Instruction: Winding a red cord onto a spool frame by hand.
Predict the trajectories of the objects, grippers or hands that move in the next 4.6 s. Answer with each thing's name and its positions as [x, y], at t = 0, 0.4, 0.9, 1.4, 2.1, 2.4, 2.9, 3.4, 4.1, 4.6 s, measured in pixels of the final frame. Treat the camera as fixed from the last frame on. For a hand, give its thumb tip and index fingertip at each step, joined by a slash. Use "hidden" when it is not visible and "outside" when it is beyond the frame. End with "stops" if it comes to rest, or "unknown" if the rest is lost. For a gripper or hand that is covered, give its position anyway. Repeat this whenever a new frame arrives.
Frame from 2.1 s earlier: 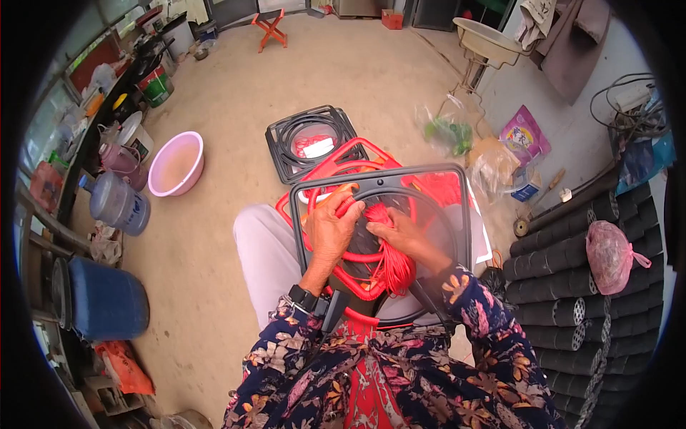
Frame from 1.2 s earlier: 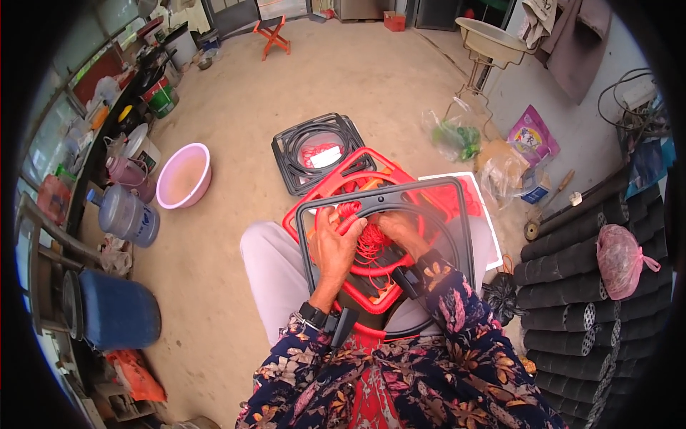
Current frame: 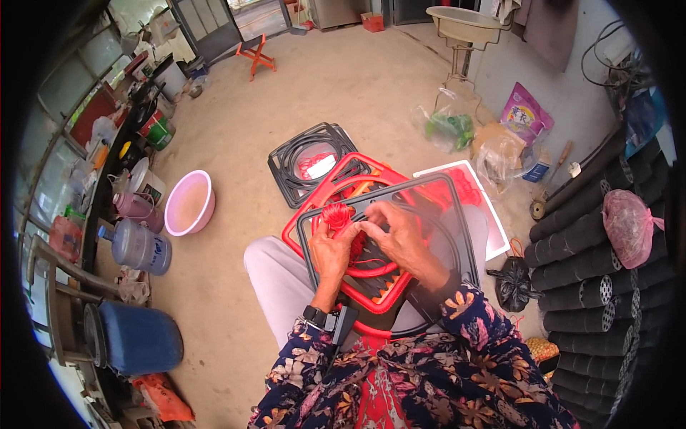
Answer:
bundle of red cord: [340, 222] [340, 205] [341, 206] [352, 188] [443, 289] [442, 298] [430, 336] [440, 334] [390, 252] [373, 247]
left hand: [357, 224]/[343, 217] [353, 222]/[336, 212] [359, 224]/[342, 219] [362, 226]/[345, 215] [352, 225]/[340, 218] [349, 223]/[340, 223] [347, 222]/[344, 211] [344, 216]/[348, 216] [347, 225]/[342, 215] [349, 226]/[338, 220]
right hand: [367, 230]/[369, 213] [335, 211]/[343, 195] [338, 215]/[339, 192] [359, 157]/[348, 159] [426, 301]/[428, 283] [430, 313]/[431, 302] [426, 353]/[422, 343] [440, 350]/[434, 340] [365, 241]/[373, 232] [358, 222]/[363, 208]

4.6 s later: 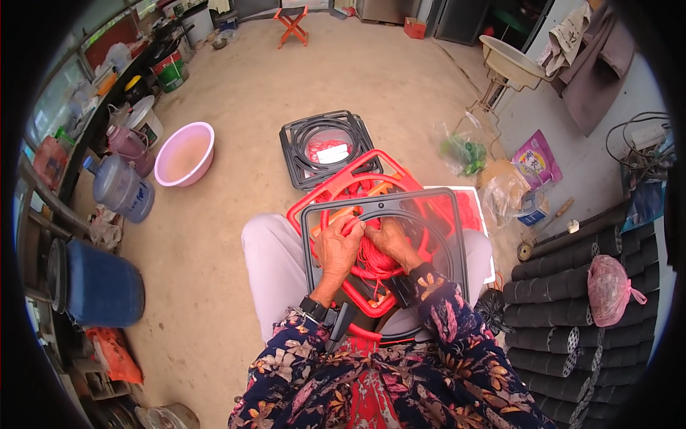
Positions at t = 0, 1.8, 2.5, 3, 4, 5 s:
bundle of red cord: [374, 249] [356, 211] [412, 190] [438, 301] [415, 329] [405, 258]
gray square frame with partly red-wrapped ring: [384, 267] [393, 265] [392, 266] [390, 264] [398, 263] [386, 260]
left hand: [363, 224]/[351, 215] [370, 222]/[360, 213] [371, 222]/[344, 207] [369, 220]/[360, 215] [376, 211]/[376, 215] [368, 222]/[357, 209]
right hand: [366, 221]/[374, 207] [378, 224]/[383, 204] [457, 154]/[435, 153] [420, 298]/[416, 282] [400, 349]/[400, 337] [379, 240]/[384, 233]

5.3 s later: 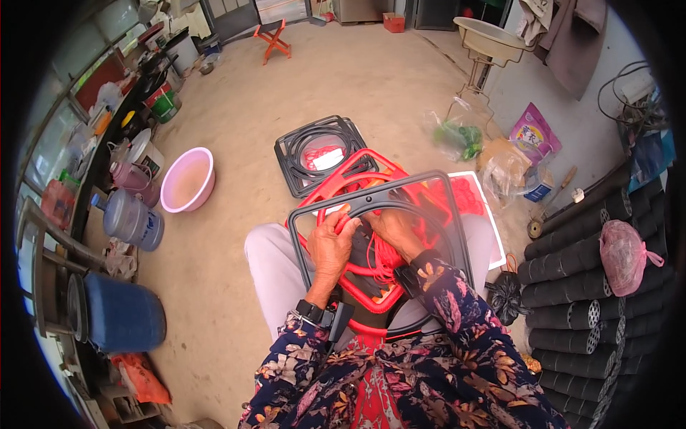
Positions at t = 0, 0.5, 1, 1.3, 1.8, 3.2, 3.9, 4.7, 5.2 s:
bundle of red cord: [383, 247] [373, 240] [359, 237] [355, 233] [344, 225] [358, 191] [434, 257] [405, 306] [419, 301]
left hand: [356, 220]/[344, 213] [358, 222]/[330, 223] [363, 222]/[328, 212] [362, 223]/[328, 211] [363, 222]/[342, 213] [370, 219]/[352, 211] [364, 221]/[350, 213] [363, 210]/[364, 208] [358, 211]/[361, 215]
right hand: [360, 210]/[378, 189] [370, 225]/[368, 211] [349, 216]/[344, 214] [356, 222]/[352, 218] [349, 221]/[345, 223] [353, 183]/[345, 183] [412, 247]/[414, 243] [395, 324]/[401, 314] [409, 317]/[414, 305]

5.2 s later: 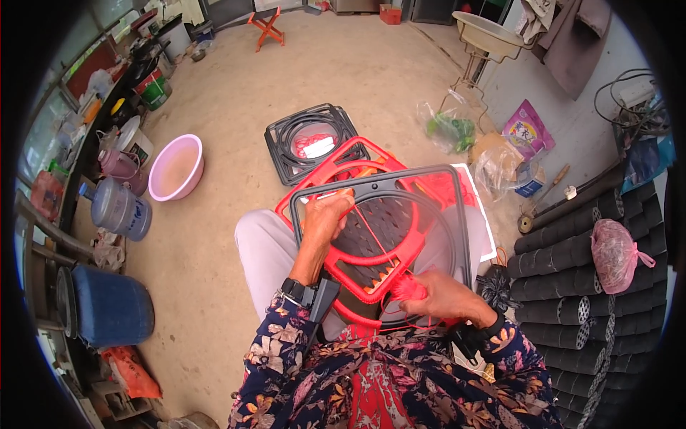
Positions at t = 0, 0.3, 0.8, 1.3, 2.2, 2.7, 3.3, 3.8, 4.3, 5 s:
bundle of red cord: [414, 292] [434, 269] [375, 235] [366, 226] [351, 222] [336, 212] [341, 199] [327, 203] [376, 169] [390, 262]
left hand: [351, 199]/[354, 203] [352, 203]/[351, 199] [362, 205]/[345, 195] [357, 205]/[333, 199] [362, 208]/[327, 196] [360, 209]/[340, 195] [353, 205]/[339, 196] [347, 214]/[333, 213] [357, 211]/[333, 194] [350, 208]/[339, 199]
right hand: [403, 308]/[408, 295] [411, 249]/[418, 241] [353, 195]/[366, 187] [360, 212]/[360, 201] [349, 198]/[346, 193] [340, 203]/[334, 200] [348, 200]/[355, 182] [326, 216]/[329, 186] [385, 137]/[374, 149] [384, 270]/[387, 264]

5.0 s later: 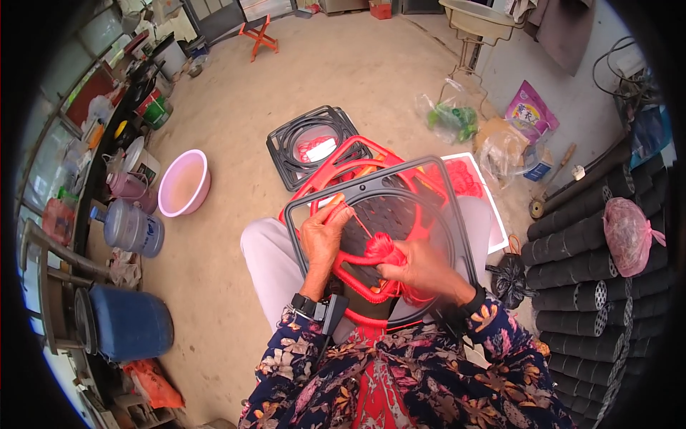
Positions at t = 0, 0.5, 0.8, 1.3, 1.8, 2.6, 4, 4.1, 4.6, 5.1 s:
bundle of red cord: [392, 262] [374, 270] [378, 269] [392, 224] [380, 219] [378, 228] [370, 244] [370, 244] [374, 228] [371, 230]
left hand: [350, 210]/[339, 202] [345, 195]/[352, 193] [355, 196]/[359, 199] [356, 195]/[355, 200] [354, 203]/[354, 214] [345, 204]/[348, 216] [332, 193]/[351, 207] [348, 196]/[358, 201] [352, 202]/[355, 217] [345, 209]/[350, 224]
right hand: [386, 270]/[390, 264] [370, 283]/[379, 272] [376, 283]/[380, 268] [384, 207]/[383, 201] [375, 191]/[373, 194] [369, 200]/[368, 203] [362, 221]/[361, 222] [361, 221]/[360, 222] [370, 194]/[369, 198] [367, 197]/[366, 198]

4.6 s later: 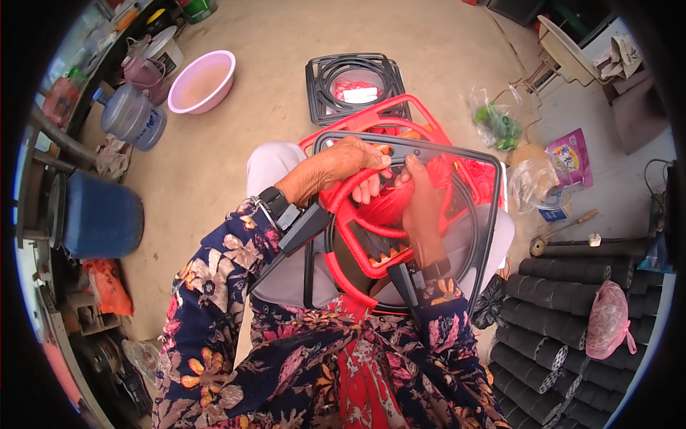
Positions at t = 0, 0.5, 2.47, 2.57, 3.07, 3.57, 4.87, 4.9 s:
bundle of red cord: [401, 195] [398, 196] [552, 291] [601, 325] [412, 204] [383, 179] [362, 169] [363, 169]
gray square frame with partly red-wrapped ring: [401, 231] [397, 232] hidden [388, 223] [398, 218] [397, 215] [394, 221] [394, 221]
right hand: [411, 158]/[408, 162] [408, 159]/[406, 161] [588, 323]/[606, 277] [623, 348]/[646, 304] [409, 202]/[421, 179] [383, 161]/[384, 150] [366, 164]/[363, 157] [366, 166]/[362, 159]

